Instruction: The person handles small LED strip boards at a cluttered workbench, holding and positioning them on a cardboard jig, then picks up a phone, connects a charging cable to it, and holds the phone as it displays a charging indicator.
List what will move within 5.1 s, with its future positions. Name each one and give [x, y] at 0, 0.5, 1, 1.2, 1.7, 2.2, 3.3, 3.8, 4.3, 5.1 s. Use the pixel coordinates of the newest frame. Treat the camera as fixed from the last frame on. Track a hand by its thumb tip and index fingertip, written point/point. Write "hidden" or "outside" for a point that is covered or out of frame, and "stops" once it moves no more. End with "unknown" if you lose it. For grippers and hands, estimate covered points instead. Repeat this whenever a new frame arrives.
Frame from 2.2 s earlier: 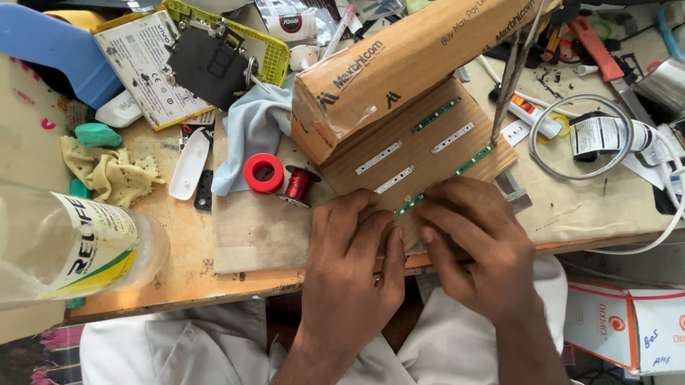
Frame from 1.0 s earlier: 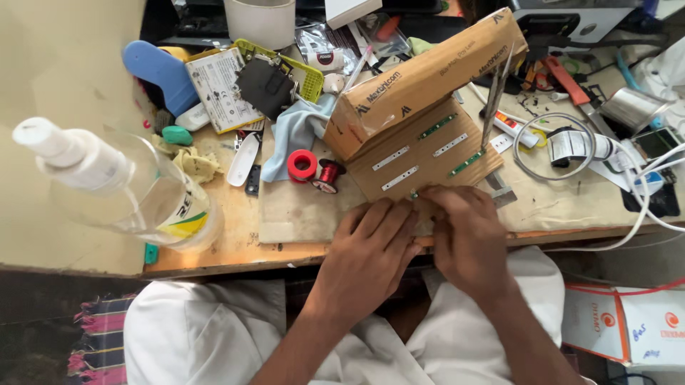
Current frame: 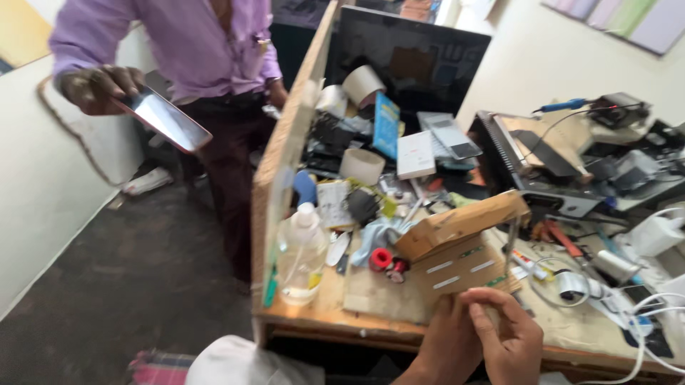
blue smartphone: [163, 118] [163, 118] [199, 269] [258, 333] [381, 340] [488, 331] [488, 367] [491, 371] [499, 382] [457, 351]
red phone case: [166, 122] [166, 122] [199, 269] [258, 334] [381, 340] [488, 331] outside outside outside outside
left hand: [488, 334]/[482, 305] [509, 343]/[474, 292] [519, 351]/[468, 293] [475, 350]/[446, 306] [395, 334]/[407, 320] [447, 337]/[442, 307] [460, 374]/[438, 351] outside/[465, 383] outside outside/[470, 365]
right hand: [476, 307]/[473, 293] [172, 311]/[158, 245] [209, 302]/[203, 271] [285, 354]/[268, 321] [418, 350]/[386, 328] [477, 369]/[485, 329] [500, 382]/[505, 357] outside/[496, 360] outside/[495, 367] [485, 380]/[453, 348]

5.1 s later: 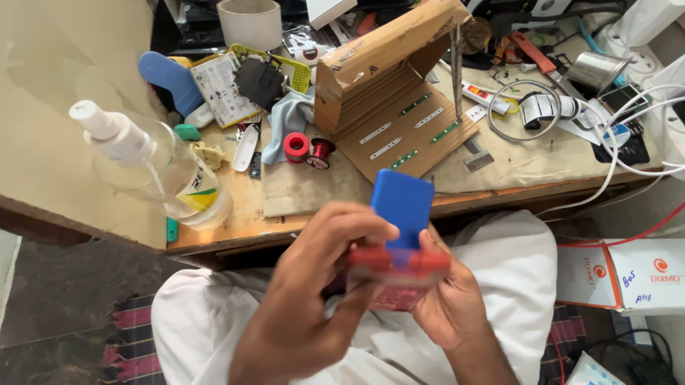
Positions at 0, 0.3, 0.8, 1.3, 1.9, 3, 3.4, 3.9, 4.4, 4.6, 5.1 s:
blue smartphone: [400, 214] [428, 225] [474, 246] [469, 249] [501, 252] [420, 289] [411, 291] [405, 278] [421, 298] [437, 299] [443, 308]
red phone case: [396, 274] [365, 318] [279, 163] [260, 140] [264, 148] stops
white charging cable: [606, 184] [606, 184] [606, 184] [606, 184] [606, 184] [606, 184] [606, 184] [606, 184] [624, 217] [610, 198] [610, 198]
left hand: [366, 292]/[385, 236] [309, 372]/[310, 355] [289, 221]/[302, 203] [294, 184]/[294, 148] [400, 252]/[414, 267] [359, 243]/[440, 246] [346, 241]/[423, 248] [348, 233]/[422, 231] [390, 239]/[446, 232] [417, 251]/[461, 243] [437, 274]/[469, 266]
right hand: [435, 232]/[403, 209] [455, 225]/[429, 196] [492, 226]/[449, 225] [485, 227]/[447, 230] [504, 267]/[485, 246] [440, 339]/[458, 312] [433, 347]/[452, 314] [562, 245]/[576, 227] [576, 231]/[570, 226] [596, 265]/[591, 251] [525, 278]/[528, 249]

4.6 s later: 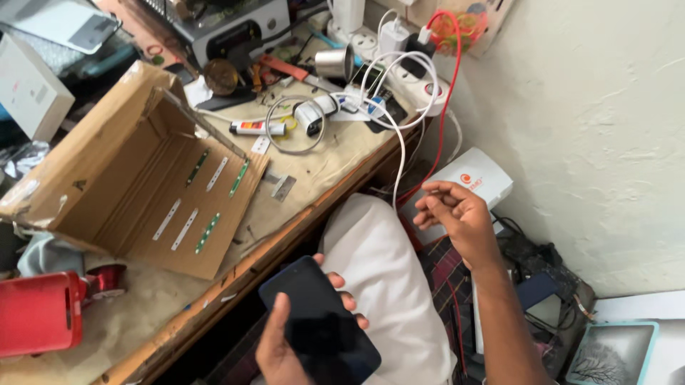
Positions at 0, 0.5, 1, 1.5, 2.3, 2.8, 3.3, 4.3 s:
blue smartphone: [319, 324] [339, 319] [337, 316] [331, 322] [305, 339] [339, 339] [382, 301] [299, 309]
white charging cable: [401, 166] [401, 166] [401, 166] [401, 166] [401, 166] [477, 156] [357, 183] [311, 197]
left hand: [275, 296]/[316, 258] [316, 295]/[343, 265] [318, 294]/[341, 266] [308, 290]/[340, 281] [294, 300]/[319, 285] [327, 287]/[353, 263] [382, 246]/[403, 253] [289, 269]/[326, 256]
right hand: [429, 202]/[422, 192] [397, 239]/[388, 214] [364, 212]/[350, 199] [377, 190]/[366, 201] [362, 198]/[360, 194] [492, 150]/[474, 154] [443, 180]/[420, 170] [424, 328]/[420, 326]

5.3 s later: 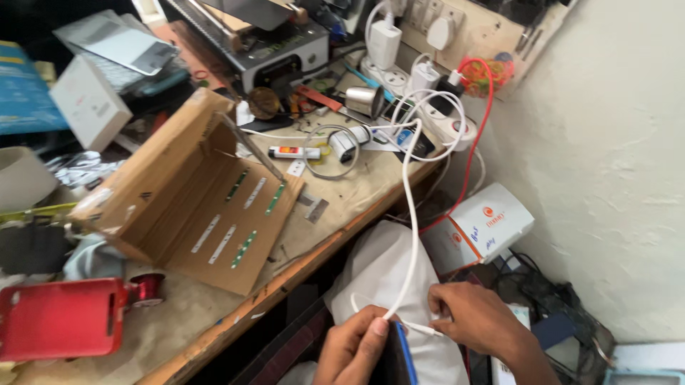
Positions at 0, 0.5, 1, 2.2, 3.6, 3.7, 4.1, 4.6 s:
blue smartphone: [398, 358] [371, 359] [386, 356] [345, 358] [338, 382] outside [440, 369] [399, 333]
white charging cable: [414, 246] [399, 246] [408, 234] [397, 230] [399, 238] [404, 244] [419, 188] [389, 152]
red charging cable: [467, 182] [467, 182] [453, 179] [431, 195] outside stops
left hand: [380, 321]/[398, 333] [357, 321]/[376, 334] [370, 319]/[380, 326] [351, 291]/[375, 311] [349, 321]/[370, 354] [354, 325]/[374, 360] [424, 332]/[422, 351] [385, 300]/[392, 313]
right hand: [431, 325]/[437, 308] [490, 123]/[489, 116] [438, 66]/[452, 60] [441, 66]/[453, 66] [568, 287]/[555, 267] [546, 270]/[534, 252] [394, 19]/[360, 40] outside

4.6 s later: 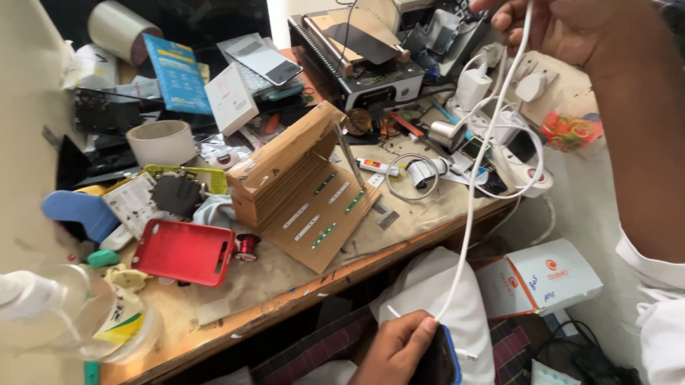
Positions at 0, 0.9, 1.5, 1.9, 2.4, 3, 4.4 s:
blue smartphone: [441, 358] [373, 371] [413, 382] outside outside outside [343, 357]
white charging cable: [473, 182] [609, 326] outside [521, 324] [499, 278] [504, 270] [540, 352]
left hand: [433, 323]/[437, 339] [371, 346]/[385, 378] outside unknown
right hand: outside/[451, 1] [669, 209]/[675, 193] outside/[414, 355] [489, 266]/[481, 249] [539, 122]/[540, 118] [542, 124]/[537, 119] [430, 355]/[427, 336]

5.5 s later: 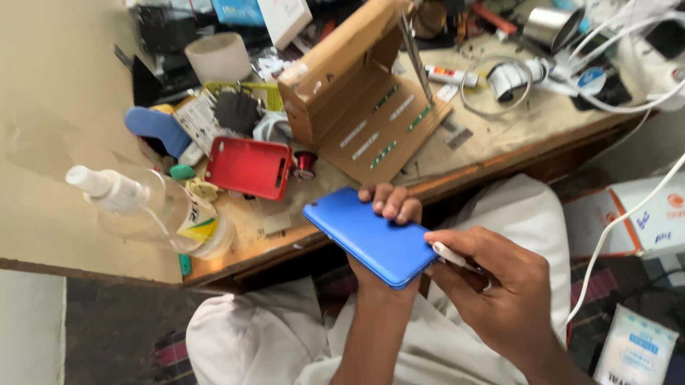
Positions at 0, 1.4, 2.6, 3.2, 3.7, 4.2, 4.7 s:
blue smartphone: [370, 237] [388, 204] [390, 217] [376, 213] [360, 229] [370, 226] [403, 230]
white charging cable: [605, 233] [677, 187] [647, 204] [621, 225] [624, 214] [645, 204] [613, 203]
left hand: [355, 199]/[365, 200] [367, 223]/[395, 159] [370, 240]/[396, 173] [327, 235]/[386, 174] [357, 273]/[368, 175] [390, 272]/[381, 179] [433, 284]/[413, 177]
right hand: [427, 270]/[432, 239] [482, 245]/[476, 220] [504, 254]/[506, 228] [482, 270]/[479, 240] [480, 272]/[476, 252] [482, 265]/[478, 254] [479, 294]/[456, 228]

